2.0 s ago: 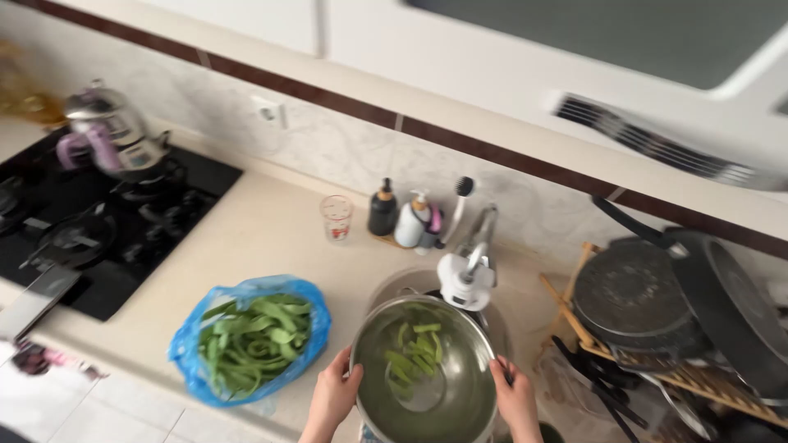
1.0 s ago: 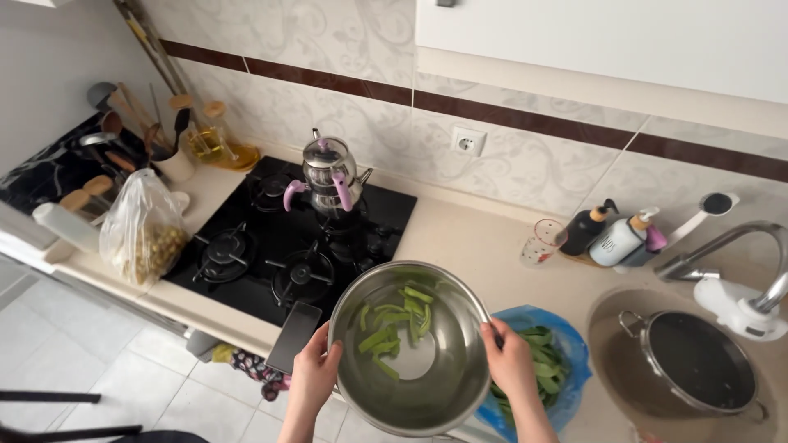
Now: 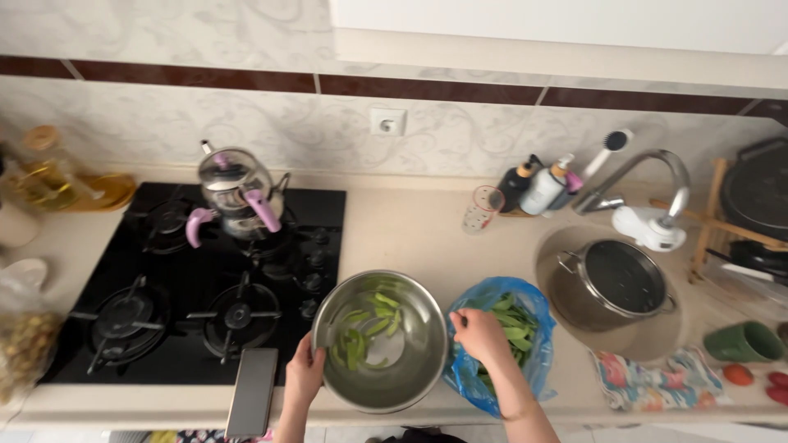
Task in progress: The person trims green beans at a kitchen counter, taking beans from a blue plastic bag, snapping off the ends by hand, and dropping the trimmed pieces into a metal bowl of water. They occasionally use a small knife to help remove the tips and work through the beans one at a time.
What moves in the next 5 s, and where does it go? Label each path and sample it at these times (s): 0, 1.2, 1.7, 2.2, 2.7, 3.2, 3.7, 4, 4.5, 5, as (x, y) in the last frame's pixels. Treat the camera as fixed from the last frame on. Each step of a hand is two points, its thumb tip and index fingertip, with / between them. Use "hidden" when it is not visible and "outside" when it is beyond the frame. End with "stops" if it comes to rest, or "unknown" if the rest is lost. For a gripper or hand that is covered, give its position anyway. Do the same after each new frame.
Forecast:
small black-handled knife: hidden hidden hidden (548, 339) (547, 328) (547, 317) (567, 325) (561, 342) (566, 338) (571, 334)
long flat green bean: hidden (533, 348) (517, 354) (515, 337) (506, 332) (524, 353) (546, 369) (559, 370) (575, 351) (582, 346)
left hand: (320, 353)/(314, 334) (542, 334)/(550, 339) (515, 334)/(521, 333) (488, 323)/(491, 323) (490, 329)/(484, 318) (527, 341)/(524, 329) (553, 357)/(553, 349) (566, 357)/(567, 347) (574, 375)/(572, 357) (581, 368)/(580, 350)
right hand: (454, 317)/(454, 324) (563, 321)/(552, 326) (544, 335)/(535, 351) (551, 358)/(541, 355) (552, 347)/(552, 371) (549, 341)/(540, 340) (557, 360)/(556, 320) (560, 378)/(548, 343) (572, 362)/(566, 334) (579, 357)/(561, 350)

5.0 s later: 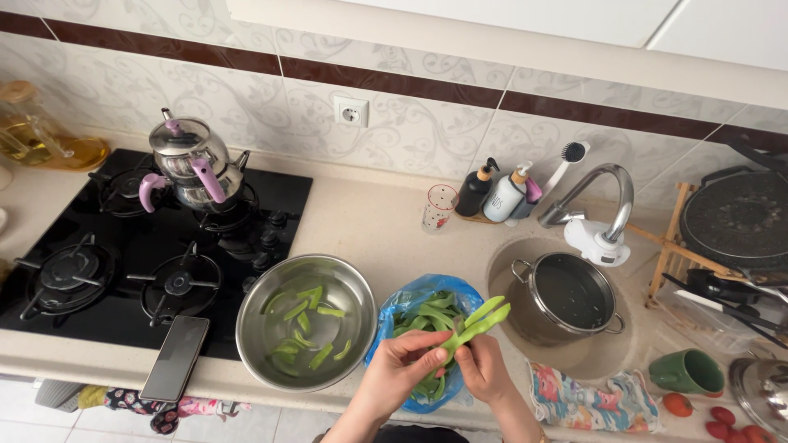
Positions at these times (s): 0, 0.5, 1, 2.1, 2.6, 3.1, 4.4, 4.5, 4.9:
small black-handled knife: (459, 327) hidden hidden (313, 302) (286, 295) hidden hidden hidden (449, 373)
long flat green bean: (461, 337) (416, 318) (320, 306) (287, 303) (289, 303) hidden hidden hidden hidden
left hand: (445, 355)/(451, 339) (403, 345)/(405, 327) (285, 317)/(299, 307) (257, 303)/(270, 296) (268, 305)/(282, 302) (273, 302)/(281, 290) (396, 325)/(400, 324) (402, 313)/(411, 329) (389, 332)/(405, 315)
right hand: (458, 349)/(450, 343) (415, 333)/(404, 324) (339, 315)/(334, 313) (307, 309)/(298, 337) (282, 310)/(287, 337) (334, 295)/(320, 307) (410, 330)/(425, 322) (400, 335)/(415, 322) (459, 327)/(442, 330)

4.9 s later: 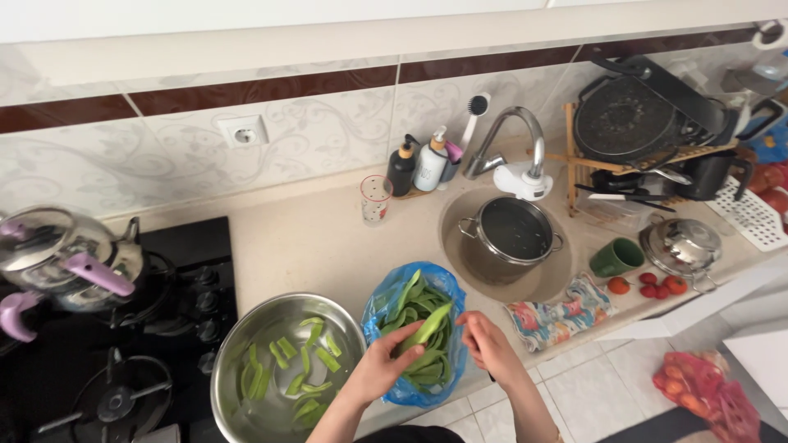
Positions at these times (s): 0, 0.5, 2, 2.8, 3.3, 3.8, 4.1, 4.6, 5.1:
small black-handled knife: (483, 361) hidden (438, 349) (393, 326) (340, 337) (313, 350) (322, 344) (336, 334) (314, 340)
wide flat green bean: (425, 330) (413, 338) (399, 327) (352, 367) (306, 381) (297, 379) (310, 366) (322, 353) (317, 378)
left hand: (418, 352)/(423, 327) (406, 361)/(408, 332) (403, 353)/(389, 319) (350, 394)/(344, 363) (304, 413)/(297, 378) (292, 423)/(279, 381) (310, 418)/(280, 353) (293, 407)/(284, 371) (280, 386)/(280, 353)
right hand: (475, 316)/(457, 323) (445, 325)/(447, 348) (441, 330)/(428, 354) (368, 359)/(378, 323) (313, 387)/(329, 351) (302, 391)/(308, 342) (321, 380)/(327, 379) (315, 376)/(318, 362) (338, 344)/(304, 371)

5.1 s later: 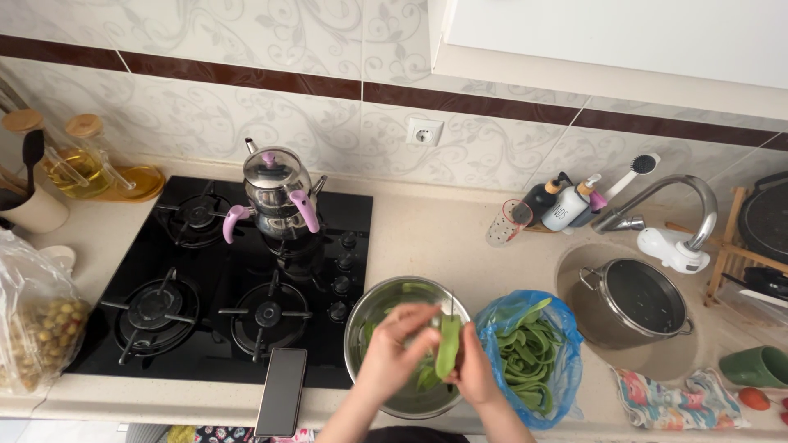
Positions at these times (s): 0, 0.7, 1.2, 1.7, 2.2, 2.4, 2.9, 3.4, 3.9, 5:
small black-handled knife: (452, 314) (453, 345) (453, 372) (468, 365) (483, 358) (491, 340) (445, 367) (451, 357) (459, 334) (444, 361)
wide flat green bean: (447, 346) (451, 366) (448, 366) (446, 358) (443, 342) (426, 323) (412, 343) (421, 337) stops
left hand: (439, 334)/(439, 310) (437, 332)/(465, 342) (435, 327)/(469, 339) (427, 336)/(438, 371) (417, 331)/(438, 342) (413, 325)/(419, 335) (430, 358)/(418, 343) (422, 342)/(422, 344) (418, 336)/(423, 346) (417, 340)/(405, 334)
right hand: (473, 324)/(436, 336) (467, 369)/(453, 388) (429, 421)/(448, 392) (486, 400)/(467, 400) (490, 368)/(486, 390) (500, 331)/(494, 365) (441, 328)/(440, 365) (449, 323)/(433, 347) (444, 333)/(438, 336) (435, 332)/(439, 359)

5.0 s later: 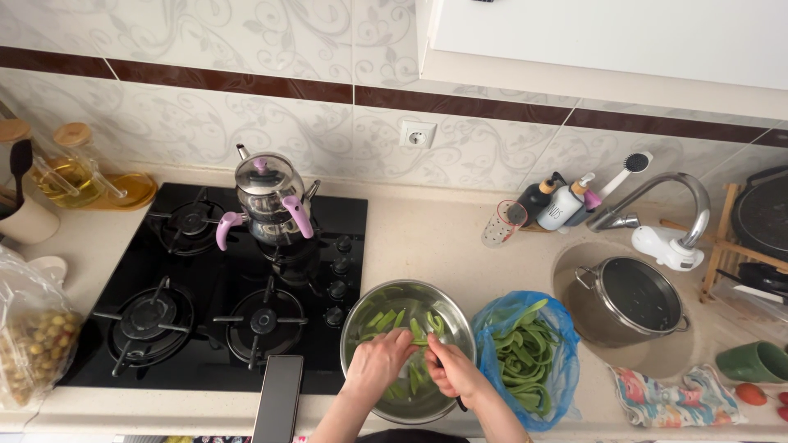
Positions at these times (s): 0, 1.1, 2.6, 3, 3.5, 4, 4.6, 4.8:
small black-handled knife: (441, 364) (425, 348) (536, 381) (587, 370) (560, 376) (561, 382) (546, 395) (546, 395)
short curved green bean: hidden hidden hidden (552, 351) (553, 351) (542, 337) (523, 336) (525, 340)
left hand: (413, 344)/(400, 338) (414, 344)/(405, 338) (511, 380)/(516, 370) (545, 356)/(548, 342) (547, 356)/(555, 340) (530, 345)/(532, 327) (507, 335)/(512, 325) (507, 340)/(510, 330)
right hand: (431, 335)/(436, 362) (426, 333)/(418, 364) (530, 401)/(535, 396) (552, 366)/(567, 348) (568, 358)/(553, 373) (568, 359)/(556, 378) (547, 354)/(536, 367) (552, 353)/(540, 369)

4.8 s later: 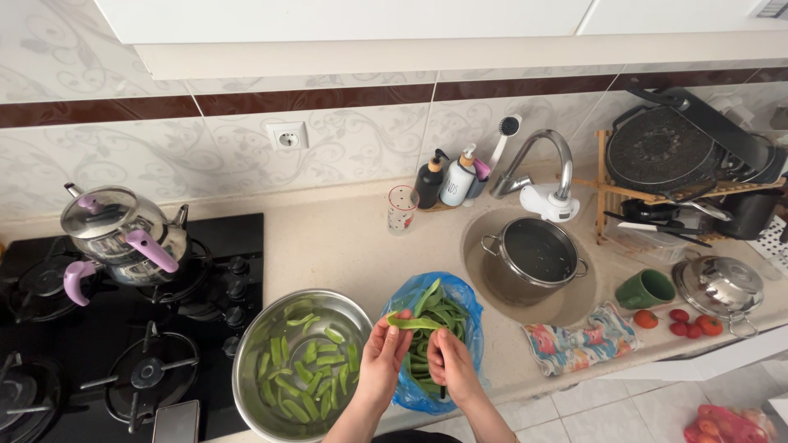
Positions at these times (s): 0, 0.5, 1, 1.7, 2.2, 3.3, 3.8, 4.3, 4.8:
small black-handled knife: (443, 373) (446, 355) (410, 370) (322, 355) (303, 354) (447, 284) (492, 307) (475, 328) (460, 348)
short curved green bean: (415, 324) (407, 326) (390, 333) (297, 357) (305, 353) hidden hidden hidden hidden
long slender green bean: (426, 295) (426, 295) (426, 295) (426, 295) (426, 295) (428, 298) (454, 311) (444, 340) (417, 327)
left hand: (394, 329)/(399, 317) (390, 325)/(398, 313) (380, 346)/(384, 330) (284, 374)/(284, 362) (293, 374)/(290, 361) (402, 350)/(406, 341) (435, 327)/(438, 316) (431, 346)/(441, 355) (414, 339)/(419, 335)
right hand: (443, 330)/(436, 349) (450, 328)/(442, 356) (396, 339)/(398, 363) (310, 363)/(306, 367) (303, 359)/(305, 386) (431, 296)/(443, 284) (467, 307)/(463, 303) (478, 321)/(468, 327) (464, 321)/(454, 350)

